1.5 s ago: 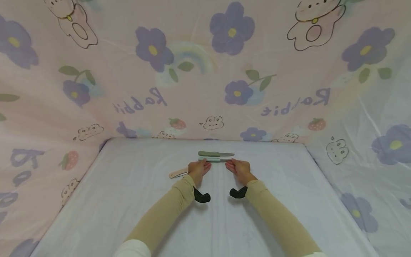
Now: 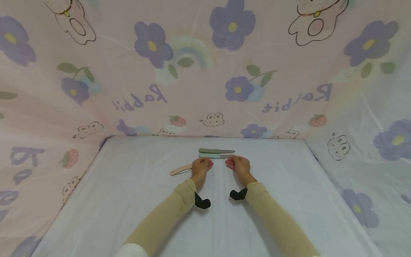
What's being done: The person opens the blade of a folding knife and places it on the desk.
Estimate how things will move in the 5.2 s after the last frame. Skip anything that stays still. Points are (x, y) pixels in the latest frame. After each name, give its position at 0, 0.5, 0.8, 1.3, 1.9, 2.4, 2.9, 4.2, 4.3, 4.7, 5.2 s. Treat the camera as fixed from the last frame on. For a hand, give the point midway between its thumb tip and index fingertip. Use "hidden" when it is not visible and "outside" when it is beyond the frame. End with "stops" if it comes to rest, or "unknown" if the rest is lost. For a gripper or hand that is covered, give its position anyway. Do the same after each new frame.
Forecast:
pink folding knife: (182, 169) (182, 169) (182, 169) (182, 169) (182, 169) (186, 169) (188, 171) (193, 176) (193, 177) (201, 181) (203, 183)
left hand: (211, 159) (208, 161) (192, 159) (182, 162) (185, 164) (188, 167) (191, 168) (198, 169) (199, 169) (203, 172) (205, 174)
right hand: (234, 157) (233, 158) (225, 162) (208, 171) (200, 173) (197, 172) (197, 172) (200, 172) (202, 173) (207, 174) (208, 179)

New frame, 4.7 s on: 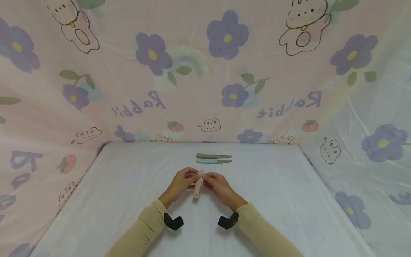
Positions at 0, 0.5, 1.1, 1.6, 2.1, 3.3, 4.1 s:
pink folding knife: (198, 184) (200, 186) (202, 190) (205, 191) (207, 192) (208, 194) (208, 195)
left hand: (201, 175) (202, 177) (205, 182) (207, 183) (209, 183) (210, 185) (206, 184)
right hand: (204, 177) (205, 182) (207, 186) (210, 188) (213, 188) (215, 188) (220, 188)

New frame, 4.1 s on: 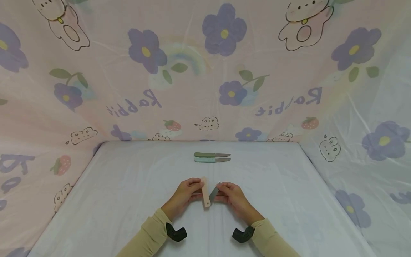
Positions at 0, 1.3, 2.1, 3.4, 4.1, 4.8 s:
pink folding knife: (206, 196) (206, 192) (207, 186) (208, 180) (207, 178) (211, 171)
left hand: (205, 184) (196, 181) (194, 178) (192, 177) (191, 174) (197, 170)
right hand: (219, 188) (226, 187) (228, 184) (227, 185) (227, 183) (232, 175)

